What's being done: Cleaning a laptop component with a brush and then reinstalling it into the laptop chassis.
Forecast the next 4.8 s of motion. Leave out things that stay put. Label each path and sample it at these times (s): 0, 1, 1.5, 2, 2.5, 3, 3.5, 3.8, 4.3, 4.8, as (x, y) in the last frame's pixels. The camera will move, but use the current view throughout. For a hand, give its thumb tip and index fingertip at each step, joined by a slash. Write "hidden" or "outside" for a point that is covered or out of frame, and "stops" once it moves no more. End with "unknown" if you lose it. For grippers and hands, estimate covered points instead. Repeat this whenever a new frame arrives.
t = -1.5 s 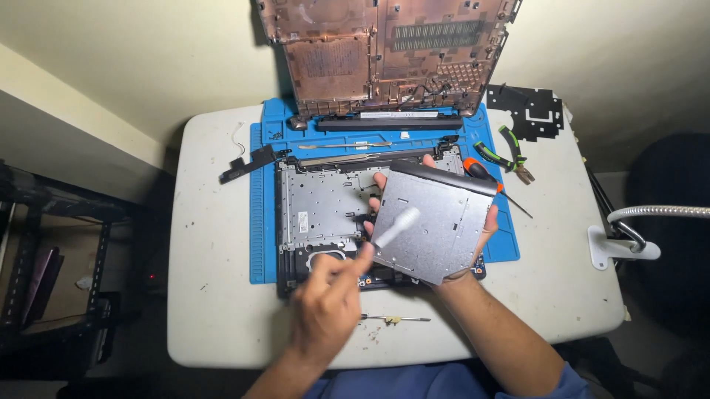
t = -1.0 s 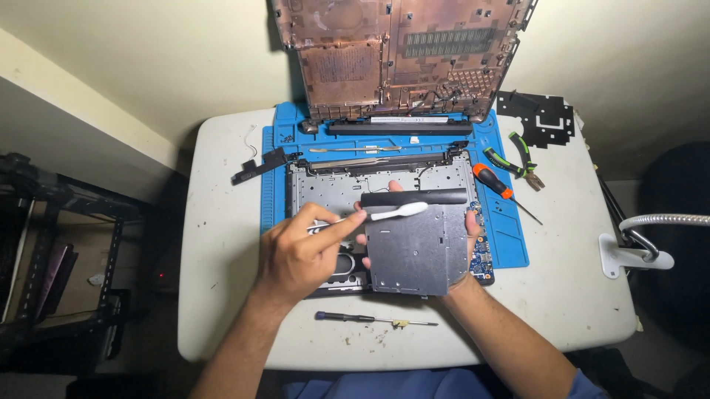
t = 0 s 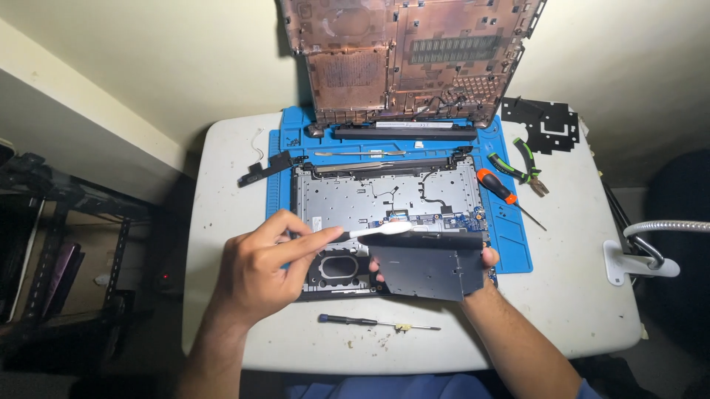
silver optical drive with black bezel: (428, 264) (433, 267) (457, 248) (404, 271) (384, 267) (389, 253) (372, 263) (370, 266) stops
white and black toothbrush: (361, 233) (369, 244) (317, 239) (345, 235) (333, 236) (307, 237) (315, 256) (308, 252) (302, 251) (298, 254)
left hand: (317, 241)/(337, 237) (313, 252)/(345, 244) (289, 259)/(300, 237) (388, 284)/(381, 280) (358, 273)/(369, 248) (315, 262)/(333, 260) (349, 289)/(345, 263) (348, 285)/(347, 267) (346, 287)/(345, 270) (342, 291)/(342, 273)
right hand: (472, 210)/(401, 194) (485, 252)/(388, 229) (517, 289)/(450, 200) (403, 334)/(405, 226) (375, 322)/(380, 214) (384, 309)/(395, 208) (356, 310)/(374, 210) (354, 312)/(376, 215) (353, 315)/(374, 216) (349, 320)/(372, 218)

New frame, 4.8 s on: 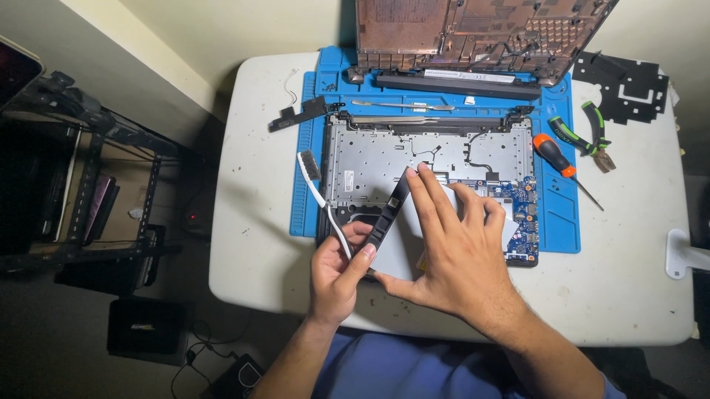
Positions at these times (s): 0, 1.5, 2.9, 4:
silver optical drive with black bezel: (397, 228) (495, 227) (422, 201) (434, 246)
white and black toothbrush: (326, 206) (286, 185) (383, 217) (305, 210)
left hand: (370, 249)/(370, 231) (282, 222)/(271, 198) (345, 247)/(362, 224) (321, 237)/(315, 223)
right hand: (375, 278)/(413, 174) (560, 282)/(483, 149) (387, 241)/(457, 156) (504, 206)/(408, 212)

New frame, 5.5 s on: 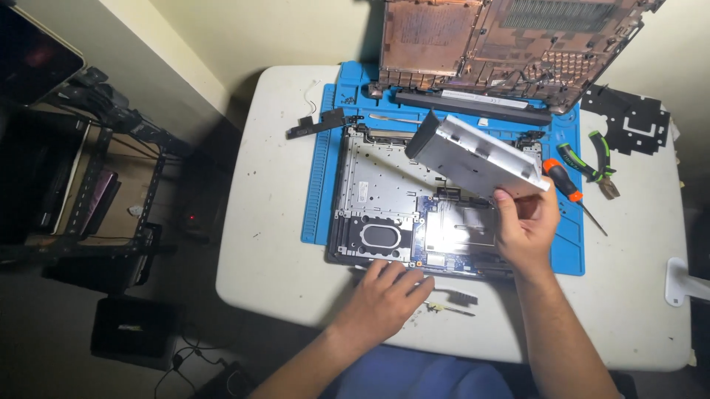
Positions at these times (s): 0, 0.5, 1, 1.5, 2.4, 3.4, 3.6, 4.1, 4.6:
silver optical drive with black bezel: (477, 157) (463, 163) (373, 212) (352, 172) (360, 175) (380, 178) stops
white and black toothbrush: (433, 290) (433, 288) (421, 281) stops
left hand: (408, 286)/(428, 280) (410, 284)/(430, 283) (333, 205)/(327, 188) (321, 158)/(307, 149) (322, 164)/(315, 155) (369, 179)/(335, 158) stops
right hand: (502, 192)/(516, 186) (490, 192)/(498, 177) (413, 227)/(405, 203) (510, 170)/(516, 162) (518, 175)/(536, 165) (487, 199)/(527, 160) (485, 205)/(527, 159) (481, 207)/(524, 155) (477, 212)/(521, 152)

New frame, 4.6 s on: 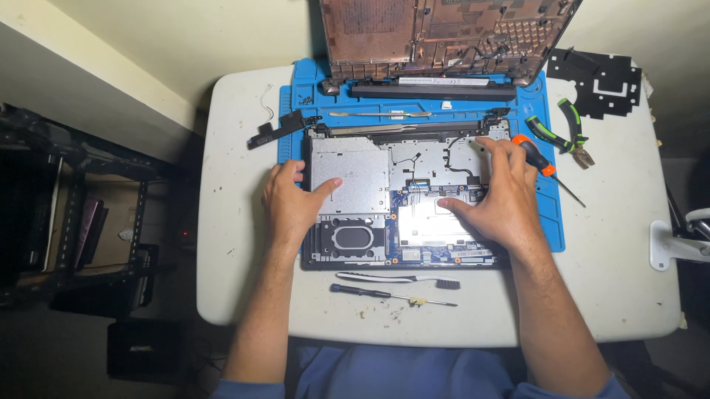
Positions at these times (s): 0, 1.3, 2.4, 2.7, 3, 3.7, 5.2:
left hand: (337, 183)/(302, 165) (363, 199)/(354, 165) (350, 181)/(340, 152) (352, 180)/(341, 152) (368, 210)/(346, 159) (370, 202)/(347, 152) (343, 177)/(301, 161)
right hand: (443, 206)/(480, 138) (442, 207)/(471, 158) (443, 209)/(465, 158) (442, 209)/(461, 158) (445, 210)/(467, 157) (443, 212)/(470, 157) (442, 210)/(477, 150)

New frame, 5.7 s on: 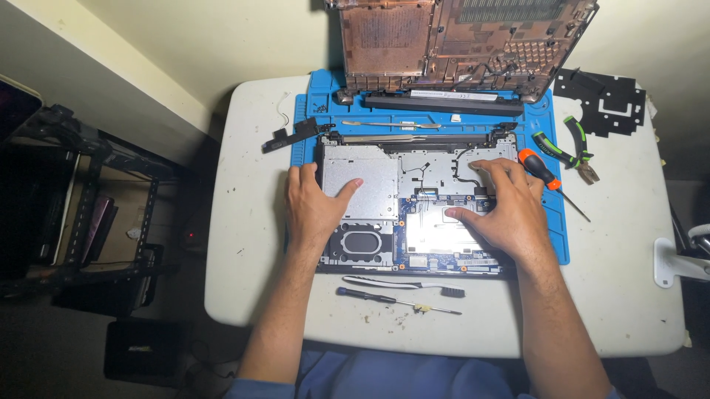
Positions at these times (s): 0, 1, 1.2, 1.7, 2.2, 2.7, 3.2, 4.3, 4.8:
left hand: (356, 183)/(316, 167) (360, 185)/(316, 168) (353, 182)/(316, 165) (320, 174)/(314, 168) (321, 176)/(316, 171) (319, 175)/(314, 171) (319, 175)/(315, 171) (293, 168)/(292, 161) (343, 191)/(340, 192)
right hand: (451, 216)/(477, 164) (452, 216)/(477, 160) (452, 216)/(479, 161) (410, 207)/(410, 183) (409, 205)/(405, 183) (408, 203)/(406, 184) (408, 203)/(406, 183) (411, 202)/(407, 179) (393, 218)/(392, 203)

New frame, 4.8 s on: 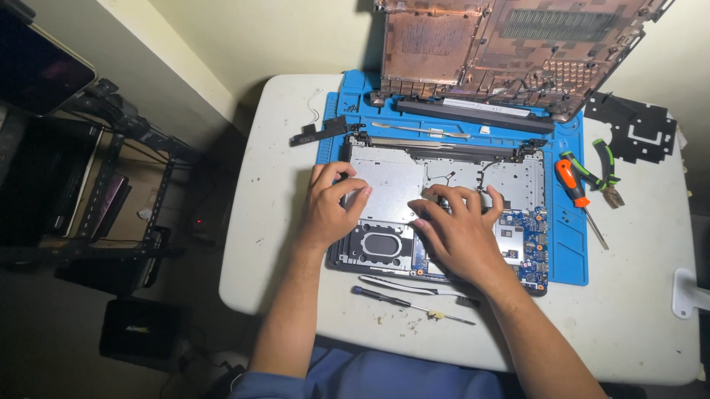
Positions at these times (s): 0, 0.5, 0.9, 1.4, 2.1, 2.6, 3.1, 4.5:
metal tweezers: (409, 143) (409, 143) (409, 143) (409, 143) (430, 142) (443, 236) (459, 356) (329, 200)
left hand: (369, 189)/(365, 191) (371, 189)/(366, 192) (367, 185)/(364, 168) (395, 165)/(394, 153) (420, 142)/(435, 145) (427, 289)/(469, 275) (448, 348)/(463, 351) (301, 146)/(296, 128)
right hand: (416, 222)/(415, 207) (437, 217)/(439, 193) (571, 172)/(580, 166) (594, 187)/(600, 156) (590, 188)/(613, 173) (582, 184)/(604, 169) (568, 187)/(587, 172) (565, 187)/(585, 173)

